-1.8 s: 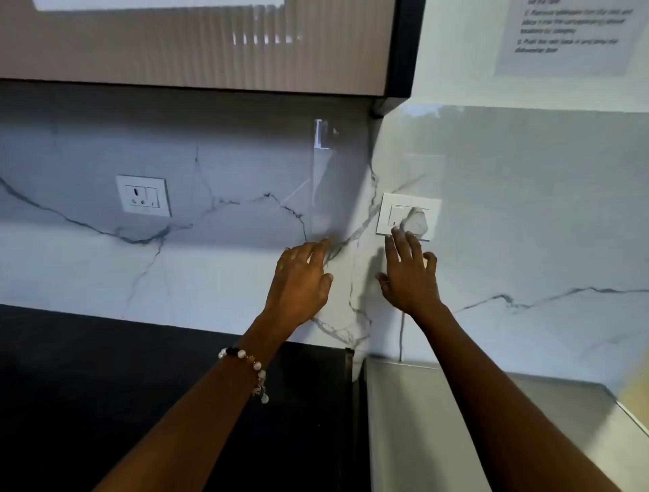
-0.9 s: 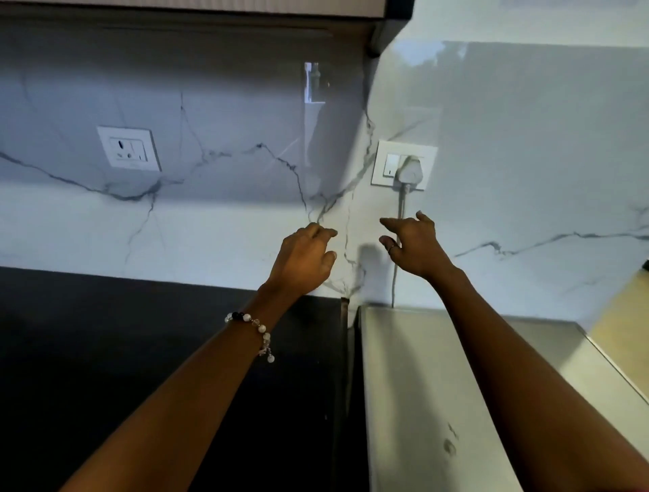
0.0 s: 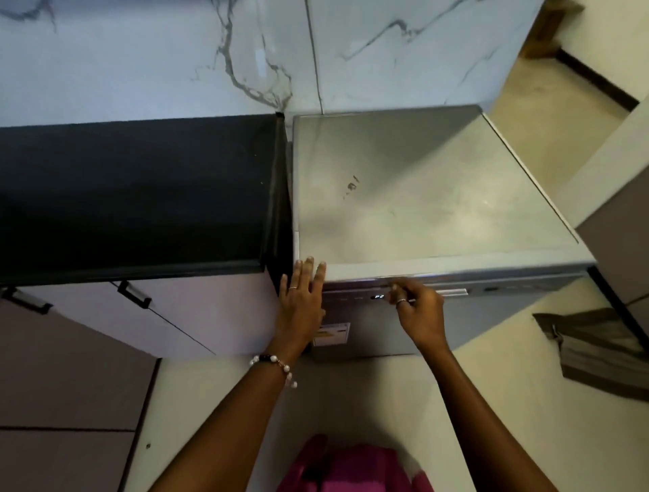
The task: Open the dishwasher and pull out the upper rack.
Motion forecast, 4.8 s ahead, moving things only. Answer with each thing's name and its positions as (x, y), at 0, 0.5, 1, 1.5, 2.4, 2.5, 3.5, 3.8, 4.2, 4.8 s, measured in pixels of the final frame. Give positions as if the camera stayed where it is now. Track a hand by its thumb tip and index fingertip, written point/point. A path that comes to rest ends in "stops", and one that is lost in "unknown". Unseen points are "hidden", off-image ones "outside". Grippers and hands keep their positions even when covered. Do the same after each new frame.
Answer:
stainless steel dishwasher door: (451, 314) (451, 314) (433, 320) (432, 323) (446, 457) (444, 468) (414, 456) (411, 449) (407, 461) (407, 461)
left hand: (324, 312)/(321, 263) (321, 294)/(323, 259) (329, 281)/(325, 256) (332, 287)/(335, 261) outside/(360, 478) outside outside outside outside (342, 362)/(347, 363)
right hand: (396, 287)/(387, 284) (402, 331)/(397, 327) (423, 285)/(416, 285) (418, 272)/(417, 280) outside outside outside outside outside (404, 371)/(398, 371)

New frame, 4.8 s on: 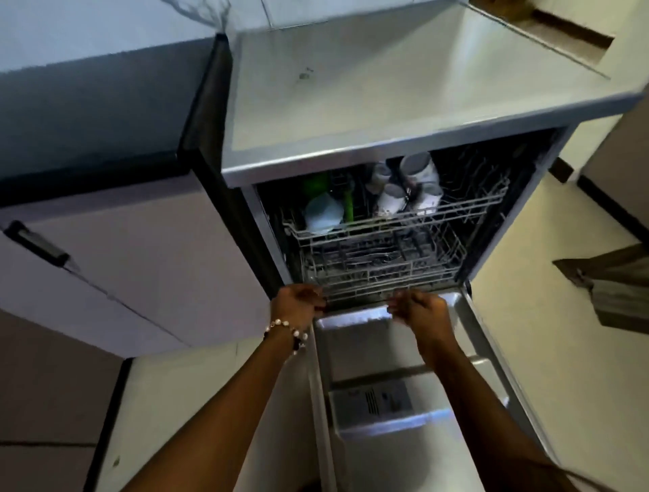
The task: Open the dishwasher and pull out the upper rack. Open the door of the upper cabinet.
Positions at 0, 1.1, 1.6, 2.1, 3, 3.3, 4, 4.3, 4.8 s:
upper wire dishwasher rack: (390, 198) (396, 220) (419, 250) (424, 264) (436, 296) (439, 298) (434, 290) stops
left hand: (316, 299)/(322, 300) (315, 269)/(319, 275) (333, 330)/(333, 336) (343, 362)/(339, 367) (357, 484)/(355, 470) (362, 484)/(367, 491) (320, 465)/(318, 467) (163, 380)/(174, 374) outside
right hand: (399, 299)/(391, 299) (403, 259)/(398, 257) (434, 319)/(428, 318) (446, 354)/(442, 349) (493, 470)/(485, 456) (492, 481)/(480, 469) (489, 456)/(476, 455) (340, 343)/(323, 345) outside

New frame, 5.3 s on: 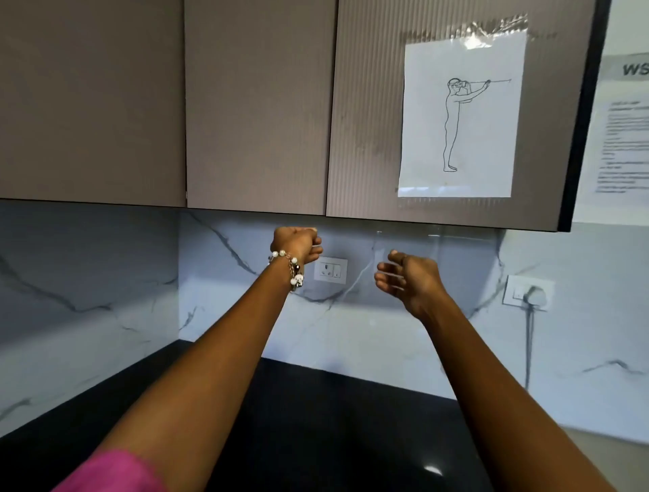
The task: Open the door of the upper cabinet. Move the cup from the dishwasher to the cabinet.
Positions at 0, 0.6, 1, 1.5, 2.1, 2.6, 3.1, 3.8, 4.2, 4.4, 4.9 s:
brown cabinet door with paper drawing: (461, 112) (453, 121) (455, 96) (526, 60) outside outside outside stops
left hand: (313, 234)/(317, 235) (321, 195)/(324, 194) (316, 159)/(332, 173) (449, 156)/(461, 145) outside outside outside outside outside unknown
right hand: (393, 257)/(385, 259) (377, 207)/(374, 208) (393, 211)/(386, 216) (459, 237)/(525, 164) outside outside outside unknown

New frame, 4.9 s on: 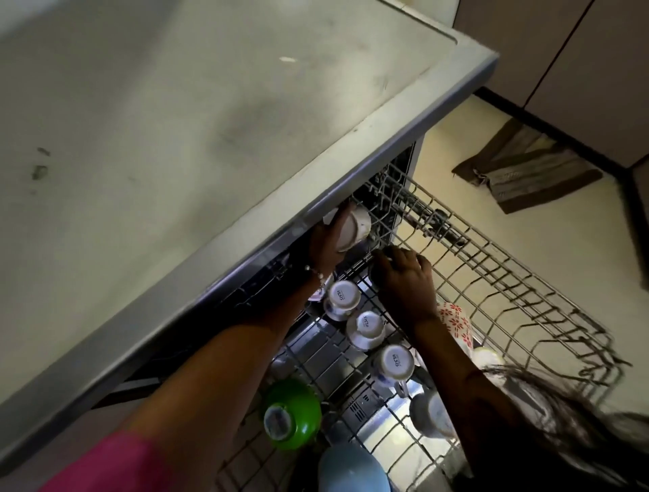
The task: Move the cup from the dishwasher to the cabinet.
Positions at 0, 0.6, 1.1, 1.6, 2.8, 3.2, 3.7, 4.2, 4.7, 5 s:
cream mug with black lattice pattern: (349, 227) (228, 418) hidden hidden hidden hidden hidden hidden hidden hidden
dark blue mug: (381, 269) (390, 380) hidden hidden hidden hidden hidden hidden hidden hidden
left hand: (344, 270)/(349, 208) outside/(198, 339) unknown
right hand: (382, 272)/(382, 254) (339, 451)/(405, 365) unknown

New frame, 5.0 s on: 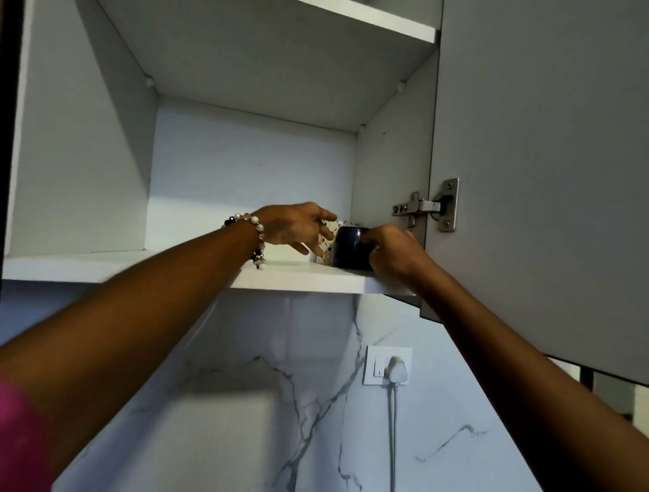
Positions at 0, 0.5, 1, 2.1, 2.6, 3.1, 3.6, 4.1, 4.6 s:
left hand: (316, 248)/(335, 220) (365, 271)/(379, 258) unknown
right hand: (380, 252)/(363, 244) (438, 315)/(412, 288) unknown

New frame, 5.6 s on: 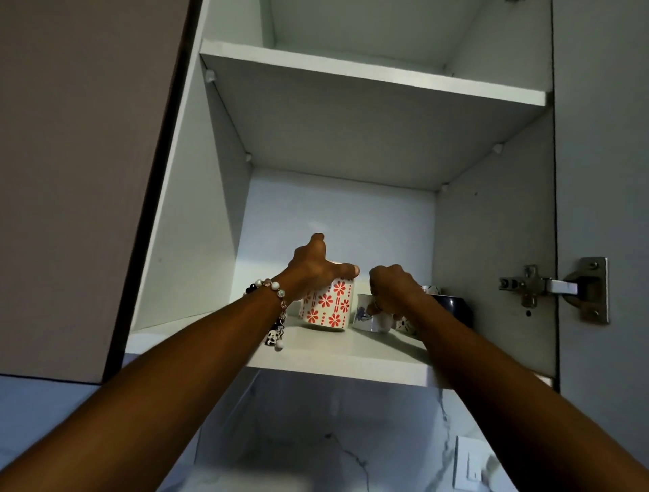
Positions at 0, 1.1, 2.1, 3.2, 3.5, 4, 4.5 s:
dark blue mug: (451, 310) (444, 322) (457, 324) (466, 323) (470, 314) (470, 314) hidden
white mug with red flowers: (328, 301) (356, 305) (424, 310) (437, 306) (437, 306) (437, 306) hidden
left hand: (356, 268)/(325, 239) (381, 271)/(351, 246) (431, 293)/(407, 286) (432, 299)/(438, 298) (541, 397)/(550, 388) unknown
right hand: (368, 309)/(372, 291) (427, 304)/(437, 294) (453, 307)/(465, 294) (486, 346)/(484, 313) (625, 486)/(590, 466) unknown

